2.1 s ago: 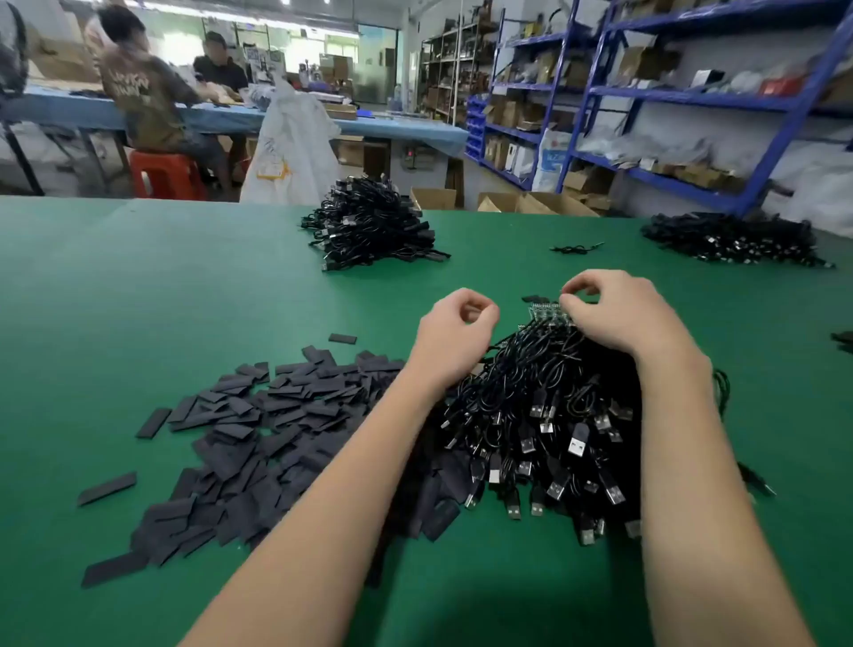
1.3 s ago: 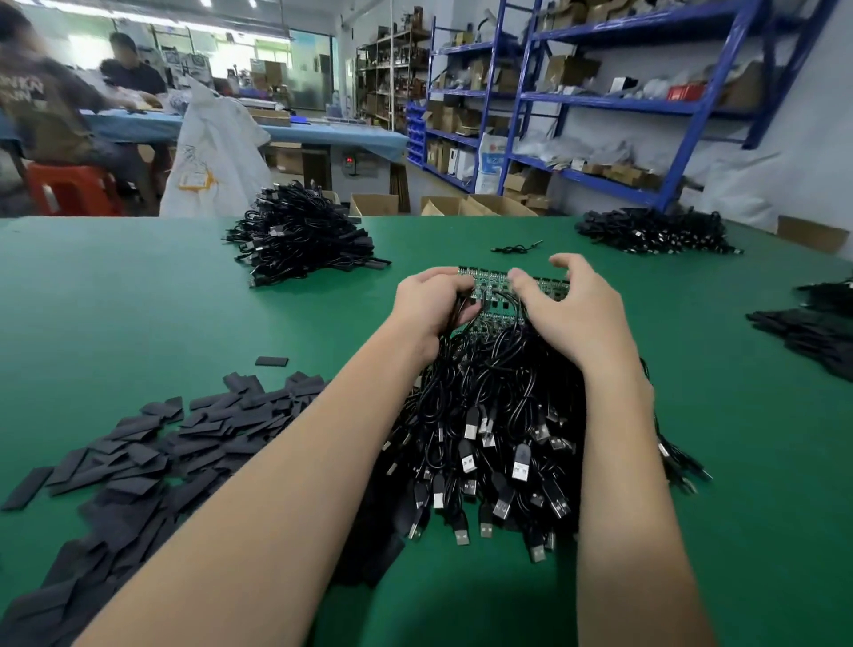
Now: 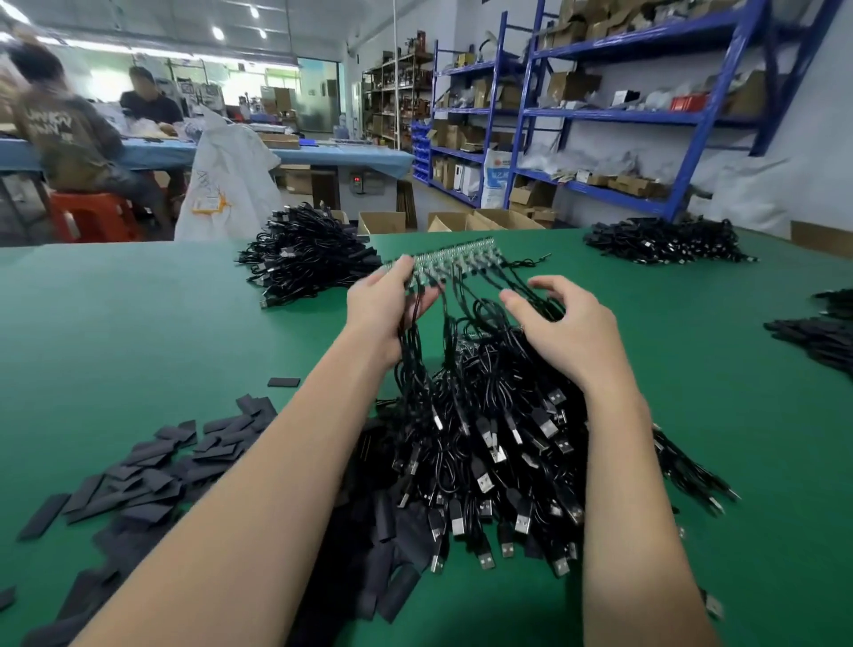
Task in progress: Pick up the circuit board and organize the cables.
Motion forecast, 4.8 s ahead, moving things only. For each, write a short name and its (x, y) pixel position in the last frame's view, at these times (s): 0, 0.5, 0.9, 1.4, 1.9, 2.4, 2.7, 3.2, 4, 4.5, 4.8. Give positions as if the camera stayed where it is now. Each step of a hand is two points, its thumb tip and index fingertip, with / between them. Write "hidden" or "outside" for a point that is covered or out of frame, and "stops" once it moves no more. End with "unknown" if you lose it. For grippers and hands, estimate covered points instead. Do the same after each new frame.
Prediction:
green circuit board strip with black cables: (453, 263) (415, 208) (361, 261) (300, 228) (288, 257) (191, 262) (192, 250) (236, 252) (200, 384) (187, 399) (195, 410)
black USB cable with bare board end: hidden hidden hidden hidden hidden (337, 309) (426, 296) (433, 324) stops
bundled black USB cable: hidden hidden hidden hidden hidden hidden hidden hidden (188, 573) (198, 553) (182, 557)
left hand: (413, 263)/(409, 270) (371, 190)/(353, 198) (320, 248)/(299, 244) (292, 253)/(263, 249) (267, 239)/(256, 263) (165, 251)/(156, 282) (161, 227)/(160, 250) (187, 237)/(200, 262) (143, 438)/(151, 448) (125, 388)/(112, 436) (171, 345)/(182, 355)
right hand: (504, 288)/(523, 281) (465, 273)/(488, 245) (412, 264)/(433, 253) (343, 210)/(360, 201) (341, 229)/(333, 274) (402, 280)/(408, 270) (375, 308)/(401, 266) (282, 253)/(275, 267) (232, 369)/(236, 377) (220, 400)/(215, 390) (206, 391)/(203, 386)

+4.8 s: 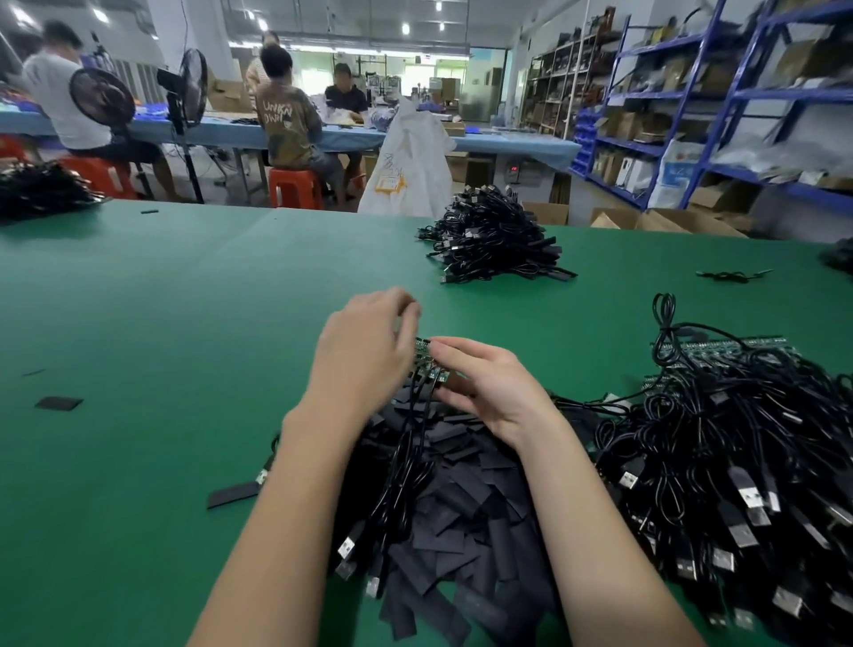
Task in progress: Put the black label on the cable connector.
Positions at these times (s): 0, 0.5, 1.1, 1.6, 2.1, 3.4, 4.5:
green circuit board strip with black cables: (422, 364) (348, 343) (428, 369) (426, 368) (343, 387) stops
bundled black USB cable: (397, 491) (389, 506) (402, 507) (401, 501) (402, 490) stops
flat black label sleeve: hidden hidden hidden hidden hidden (455, 392) (486, 337)
left hand: (414, 302)/(416, 313) (433, 311)/(411, 349) (429, 349)/(437, 350) (421, 347)/(433, 351) (425, 339)/(435, 337) (435, 369)/(441, 359) (453, 368)/(448, 362)
right hand: (427, 350)/(425, 344) (420, 369)/(427, 370) (438, 374)/(443, 370) (433, 369)/(440, 363) (446, 355)/(453, 349) (460, 403)/(454, 392) (484, 347)/(481, 330)

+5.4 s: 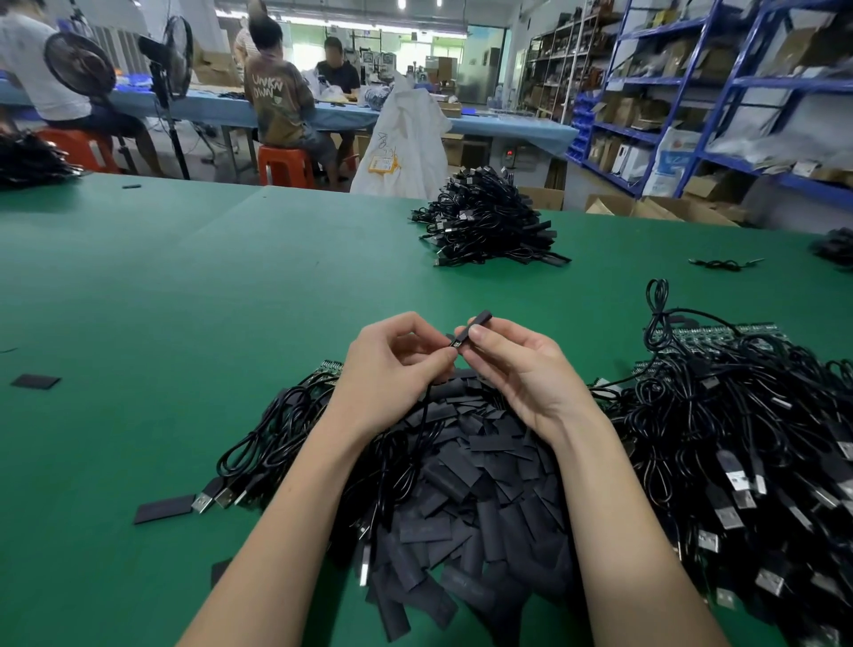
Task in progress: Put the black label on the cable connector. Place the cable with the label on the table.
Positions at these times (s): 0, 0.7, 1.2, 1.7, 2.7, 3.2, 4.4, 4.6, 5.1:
green circuit board strip with black cables: (331, 368) (331, 368) (331, 368) (331, 368) (331, 368) (331, 368) (331, 368) (331, 368) (375, 359)
bundled black USB cable: (386, 474) (386, 473) (384, 475) (395, 475) (403, 474) (402, 453) (414, 302) (424, 303) (425, 304)
flat black label sleeve: (473, 326) (473, 324) (471, 326) (464, 321) (471, 323) (474, 297) (496, 314) stops
left hand: (451, 355)/(444, 356) (455, 354)/(449, 356) (456, 354)/(451, 356) (450, 347)/(453, 352) (454, 357)/(457, 369) (449, 317)/(451, 331) (468, 307)/(469, 304) (465, 305)/(466, 297) (404, 362)/(412, 369)
right hand: (474, 334)/(467, 326) (474, 328)/(467, 324) (473, 333)/(463, 328) (461, 318)/(466, 295) (470, 320)/(473, 300) (423, 362)/(435, 333) (446, 392)/(438, 388) (447, 391)/(440, 389) (448, 371)/(443, 373)

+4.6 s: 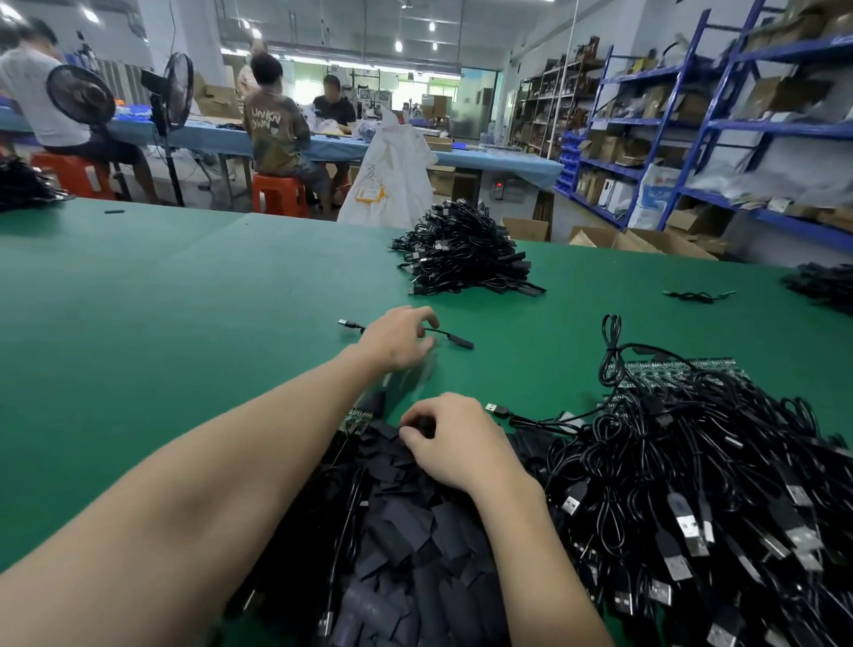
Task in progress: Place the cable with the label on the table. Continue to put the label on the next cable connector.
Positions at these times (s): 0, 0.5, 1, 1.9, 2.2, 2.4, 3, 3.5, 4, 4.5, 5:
green circuit board strip with black cables: (357, 420) (363, 402) (369, 384) (358, 386) (369, 388) (372, 387) (376, 399) (295, 400) stops
bundled black USB cable: hidden hidden (348, 533) (356, 547) (357, 543) (356, 550) (355, 551) (368, 512) stops
left hand: (432, 334)/(434, 326) (363, 394)/(372, 401) (365, 384)/(378, 387) (373, 382)/(365, 361) (374, 381)/(387, 375) (379, 384)/(393, 384) (381, 388)/(388, 395) (372, 375)/(380, 362) (381, 399)/(381, 385) (399, 406)/(401, 397) (408, 408)/(409, 400)
right hand: (404, 425)/(398, 423) (406, 404)/(402, 405) (374, 396)/(379, 403) (391, 393)/(395, 388) (388, 393)/(394, 390) (386, 396)/(393, 392) (388, 398)/(391, 393) (405, 385)/(415, 381) (418, 447)/(413, 438) (430, 444)/(429, 437) (430, 447)/(446, 432)

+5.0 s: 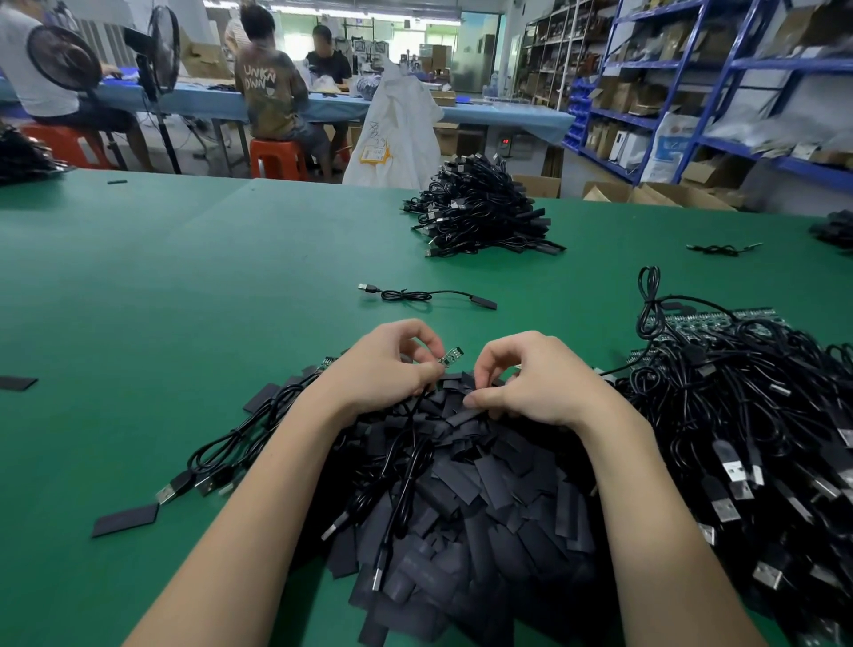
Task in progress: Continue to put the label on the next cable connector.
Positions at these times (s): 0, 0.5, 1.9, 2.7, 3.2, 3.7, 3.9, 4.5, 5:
bundled black USB cable: (408, 470) (410, 471) (412, 460) (414, 452) (432, 412) stops
flat black label sleeve: hidden (478, 358) (500, 329) (483, 330) (502, 305) (503, 308) (501, 307) (486, 310) (478, 305)
left hand: (441, 367)/(441, 359) (450, 361)/(448, 359) (464, 359)/(458, 354) (462, 367)/(453, 345) (457, 331)/(461, 326) (475, 334)/(474, 327) (478, 331)/(471, 324) (469, 335)/(464, 328) (461, 334)/(451, 326)
right hand: (465, 404)/(480, 389) (461, 385)/(466, 358) (492, 340)/(480, 320) (474, 342)/(463, 325) (492, 312)/(485, 302) (494, 311)/(486, 303) (490, 309)/(483, 304) (480, 308)/(478, 291) (471, 306)/(478, 278)

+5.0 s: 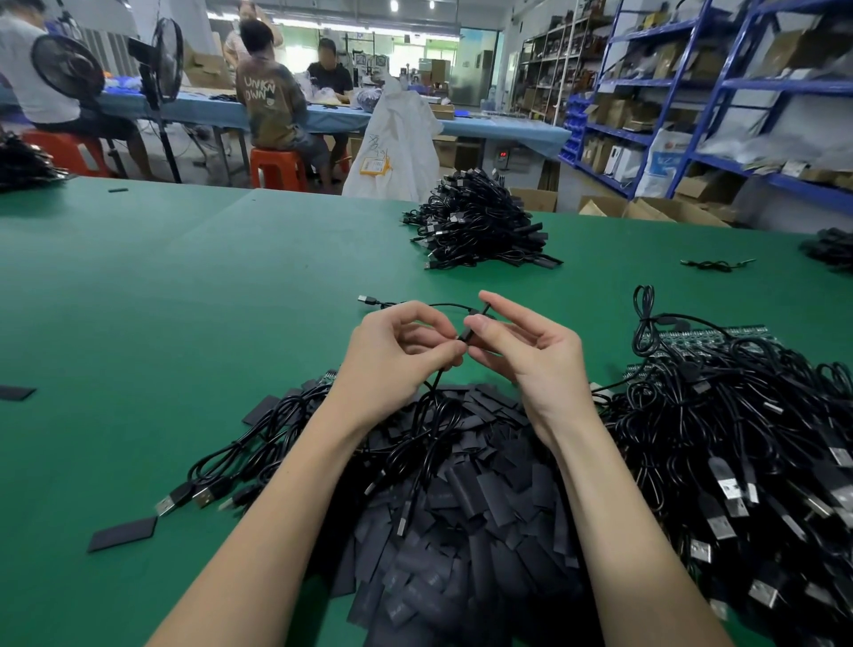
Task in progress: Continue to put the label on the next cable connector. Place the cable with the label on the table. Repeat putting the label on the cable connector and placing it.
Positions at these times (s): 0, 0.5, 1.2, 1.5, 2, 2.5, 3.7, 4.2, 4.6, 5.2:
green circuit board strip with black cables: (328, 379) (328, 379) (328, 379) (328, 379) (328, 379) (328, 379) (375, 405) (383, 382) (385, 383) (381, 394)
bundled black USB cable: (431, 424) (432, 425) (445, 402) (466, 373) (463, 341) (428, 307) (420, 317) stops
flat black label sleeve: (477, 321) (476, 326) (510, 302) (542, 291) (537, 277) (483, 315) stops
left hand: (461, 350)/(451, 341) (459, 357)/(455, 363) (441, 374)/(410, 391) (418, 438)/(405, 418) (469, 335)/(472, 329) (414, 302)/(428, 300) (391, 347)/(398, 355) (380, 370)/(391, 379) (399, 375)/(407, 378) (400, 389)/(405, 391)
right hand: (470, 322)/(477, 294) (465, 325)/(474, 296) (482, 323)/(481, 326) (509, 311)/(507, 313) (497, 321)/(491, 321) (480, 375)/(480, 375) (366, 407)/(388, 406) (382, 393)/(401, 380) (396, 397)/(412, 388) (399, 410)/(414, 400)

